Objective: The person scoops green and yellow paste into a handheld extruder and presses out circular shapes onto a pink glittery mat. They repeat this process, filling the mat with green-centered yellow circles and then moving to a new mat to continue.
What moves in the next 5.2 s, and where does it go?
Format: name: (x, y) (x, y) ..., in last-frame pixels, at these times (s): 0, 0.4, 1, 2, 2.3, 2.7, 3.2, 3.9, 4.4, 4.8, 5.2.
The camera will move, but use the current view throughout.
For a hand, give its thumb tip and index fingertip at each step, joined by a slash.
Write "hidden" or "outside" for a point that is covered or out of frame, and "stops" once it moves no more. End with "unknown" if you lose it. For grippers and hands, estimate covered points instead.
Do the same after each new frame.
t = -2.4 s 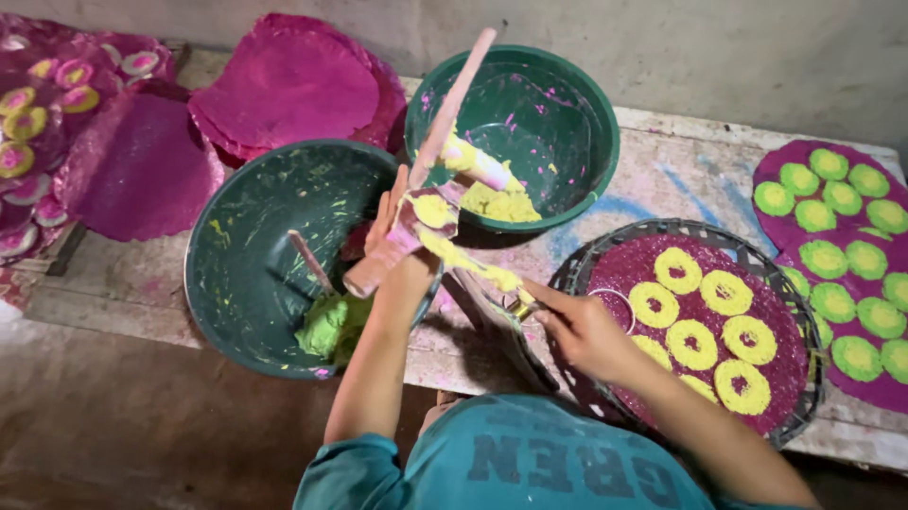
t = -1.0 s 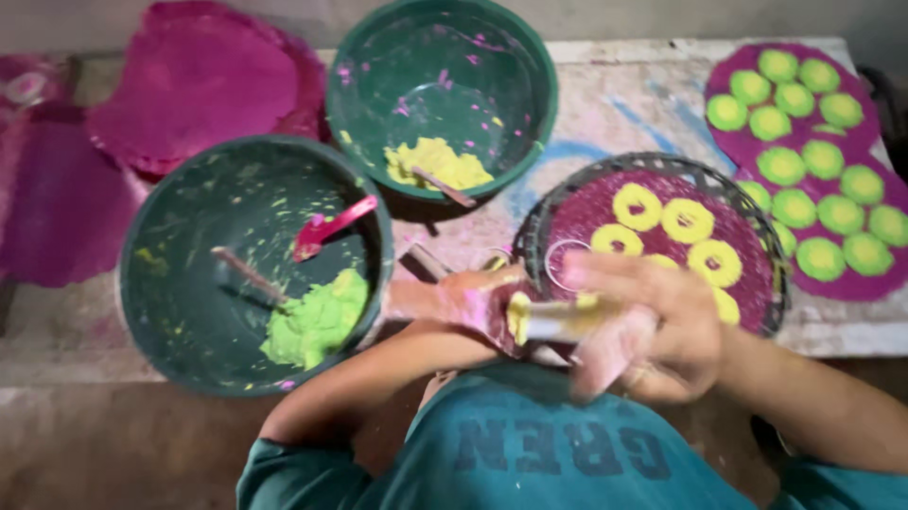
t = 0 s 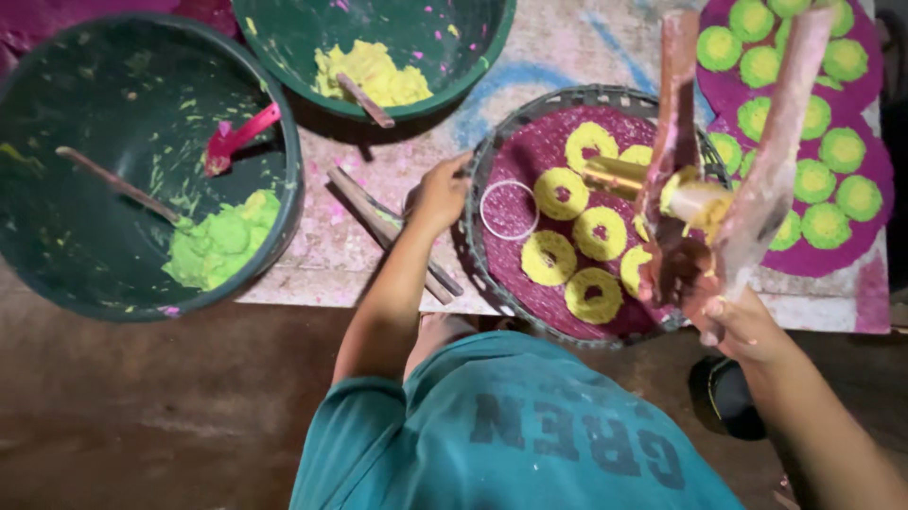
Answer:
wooden extruder press with brass barrel and yellow paste: (698, 201) (603, 210) (577, 215) (544, 208) (570, 203) (574, 207) (672, 228) (723, 254) (688, 138) outside outside
thin white ring mold: (509, 210) (509, 210) (509, 210) (509, 210) (509, 210) (517, 245) (525, 244) (514, 168) (502, 161) (363, 217) (339, 219)
left hand: (471, 181)/(468, 153) (466, 152)/(504, 121) (469, 139)/(484, 122) (436, 126)/(461, 126) (466, 120)/(488, 122) (490, 166)/(520, 188) (536, 280)/(510, 197) (525, 206)/(494, 114) (482, 187)/(486, 173) (360, 239)/(356, 231) (344, 244)/(338, 221)
right hand: (713, 308)/(669, 261) (674, 274)/(607, 274) (630, 247)/(604, 292) (581, 239)/(589, 286) (610, 235)/(619, 269) (615, 242)/(607, 256) (678, 299)/(644, 269) (724, 329)/(696, 281) (702, 205)/(655, 184) outside/(576, 7) (523, 24)/(552, 5)

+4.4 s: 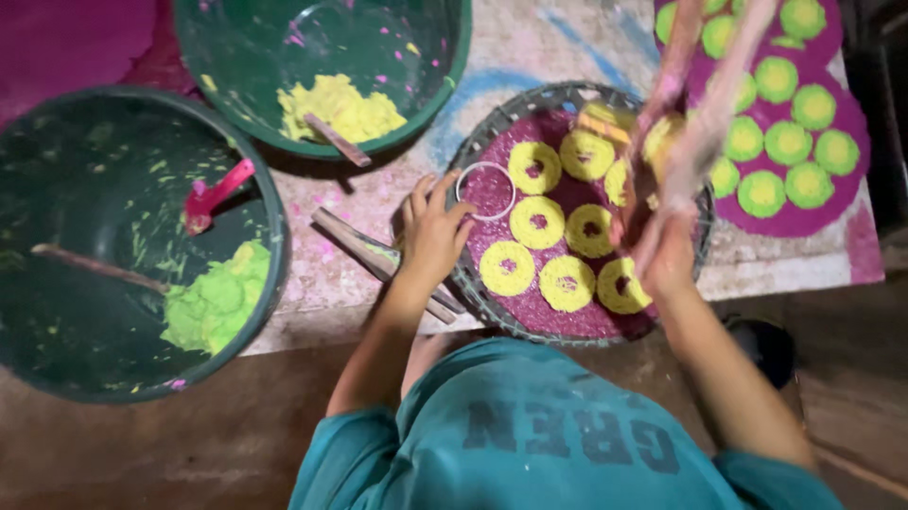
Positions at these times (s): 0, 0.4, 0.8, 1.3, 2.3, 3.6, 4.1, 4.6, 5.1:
wooden extruder press with brass barrel and yellow paste: (664, 144) outside (487, 4) (484, 31) stops
wooden extruder press with brass barrel and green paste: (376, 258) (376, 258) (376, 258) (376, 268) (489, 440) outside outside outside (72, 329)
wooden spatula stick with green paste: (102, 268) (102, 268) (102, 268) (102, 268) (102, 268) (101, 308) (94, 295) (134, 345) (89, 321)
thin white ring mold: (485, 191) (356, 271) (333, 275) (335, 281) (337, 291) stops
left hand: (470, 224)/(471, 210) (359, 300)/(354, 293) (344, 305)/(334, 285) (392, 276)/(407, 274) (537, 488)/(570, 447) outside outside outside (53, 361)/outside
right hand: (690, 210)/(640, 193) (496, 23)/(530, 24) (482, 49)/(506, 25) (611, 144)/(618, 125) (609, 462)/(583, 381) (111, 329)/(110, 312) (103, 279)/(109, 268) (162, 348)/(154, 345) (68, 326)/(102, 301)

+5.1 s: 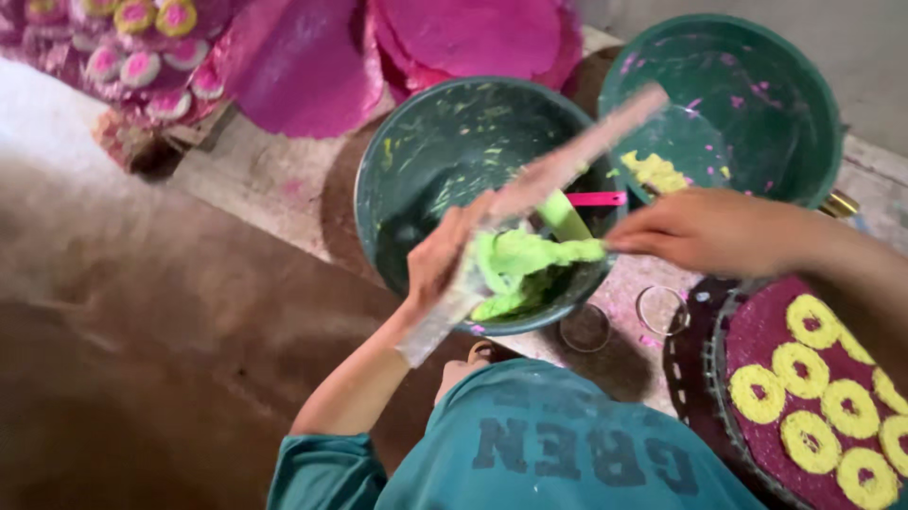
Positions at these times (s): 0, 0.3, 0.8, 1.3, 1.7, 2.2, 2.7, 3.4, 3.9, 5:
wooden extruder press with brass barrel and green paste: (504, 241) (523, 264) (524, 255) (517, 225) (451, 204) (482, 176) (489, 168) (481, 210) (465, 161) (793, 442)
wooden spatula stick with green paste: (570, 251) (539, 290) (533, 286) (534, 255) (526, 209) (521, 184) (530, 198) (608, 120) (556, 156) (507, 273)
left hand: (495, 258)/(483, 193) (522, 298)/(524, 247) (519, 284)/(525, 225) (522, 254)/(512, 189) (471, 202)/(433, 170) (500, 203)/(433, 135) (444, 174)/(461, 120) (472, 272)/(483, 226) (486, 227)/(474, 174) (789, 456)/(784, 433)
right hand: (619, 255)/(602, 245) (584, 313)/(572, 290) (561, 300)/(561, 282) (598, 282)/(590, 260) (628, 269)/(594, 213) (572, 233)/(562, 200) (608, 230)/(583, 203) (713, 147)/(693, 114) (612, 187)/(601, 158) (872, 508)/(900, 492)

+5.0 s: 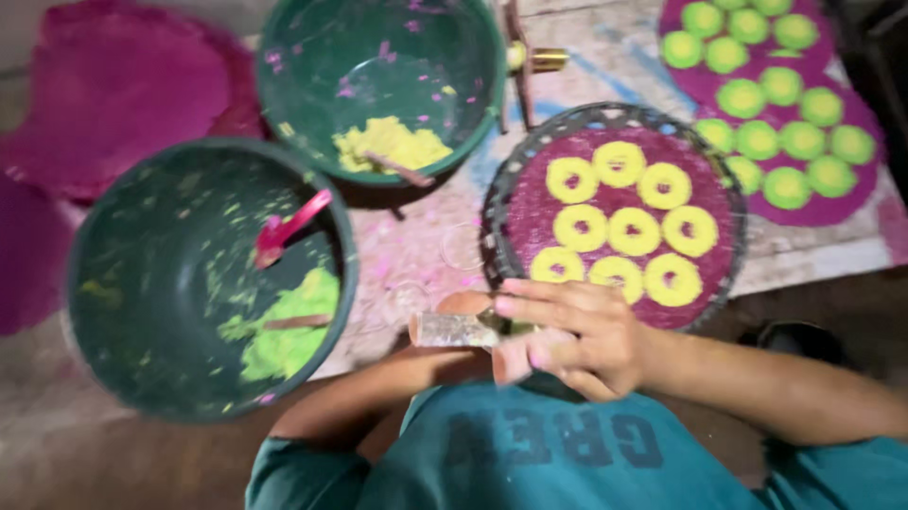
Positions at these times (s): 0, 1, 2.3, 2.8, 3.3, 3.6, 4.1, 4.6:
wooden extruder press with brass barrel and green paste: (504, 337) (609, 223) (627, 180) (616, 139) (619, 131) (658, 125) (646, 133) (671, 188)
left hand: (533, 338)/(530, 316) (490, 171)/(511, 162) (530, 120)/(547, 120) (524, 66)/(545, 65) (529, 55)/(550, 52) (566, 58)/(585, 59) (565, 61)/(586, 66) (587, 119)/(602, 125)
right hand: (550, 364)/(535, 349) (659, 236)/(658, 287) (676, 202)/(680, 245) (659, 156)/(656, 200) (660, 144)/(635, 189) (703, 141)/(702, 186) (684, 150)/(678, 164) (713, 209)/(705, 239)

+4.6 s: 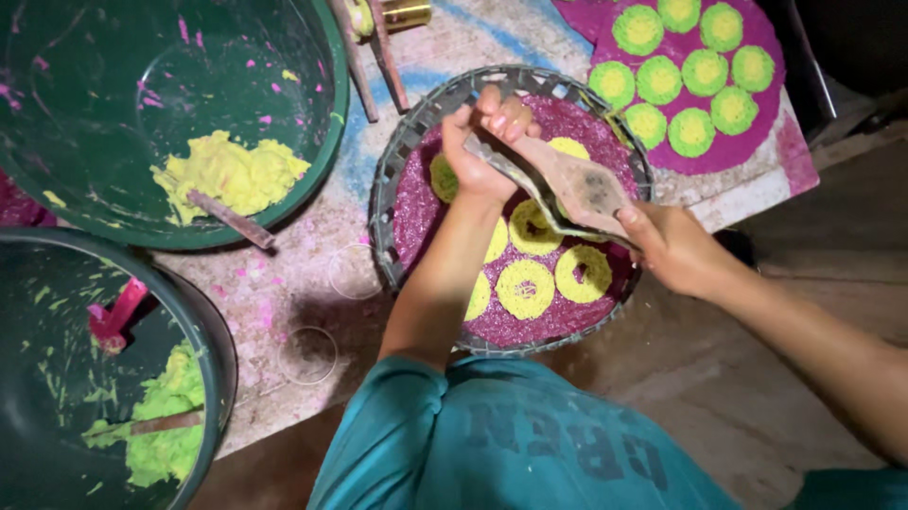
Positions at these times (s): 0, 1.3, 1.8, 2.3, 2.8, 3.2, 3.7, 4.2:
wooden extruder press with brass barrel and green paste: (576, 190) (587, 284) (644, 276) (663, 248) (655, 218) (678, 223) outside outside
left hand: (464, 110)/(484, 116) (487, 198)/(507, 211) (561, 182)/(572, 194) (575, 142)/(588, 160) (564, 123)/(576, 139) (544, 165)/(575, 190) outside outside
right hand: (625, 212)/(619, 235) (636, 306)/(632, 322) (689, 307)/(678, 306) (703, 273)/(695, 300) (696, 252)/(694, 264) (731, 287)/(716, 252) outside outside

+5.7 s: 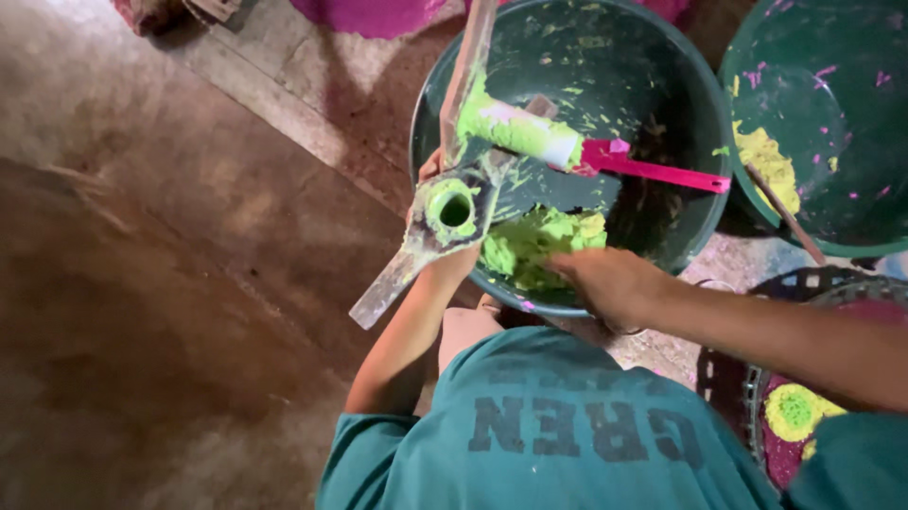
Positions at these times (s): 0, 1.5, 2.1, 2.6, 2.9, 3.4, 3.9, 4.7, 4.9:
wooden extruder press with brass barrel and green paste: (461, 177) (565, 184) (523, 152) (548, 145) (559, 124) (752, 269) (860, 508) outside outside
wooden spatula stick with green paste: (542, 261) (641, 244) (638, 212) (597, 188) (583, 200) (565, 219) (550, 234) stops
round woven tray with pink glittery mat: (837, 404) (837, 404) (837, 404) (837, 404) (837, 404) (837, 404) (837, 404) (819, 398) (811, 399)
left hand: (487, 187)/(458, 152) (565, 215)/(555, 153) (546, 172)/(530, 130) (565, 174)/(539, 94) (568, 136)/(498, 60) (682, 325)/(712, 302) (806, 479)/(805, 452) (738, 442)/(719, 371) (725, 367)/(738, 311)
right hand: (582, 292)/(550, 268) (780, 316)/(767, 290) (757, 282)/(751, 243) (666, 260)/(657, 218) (642, 256)/(635, 217) outside outside outside outside

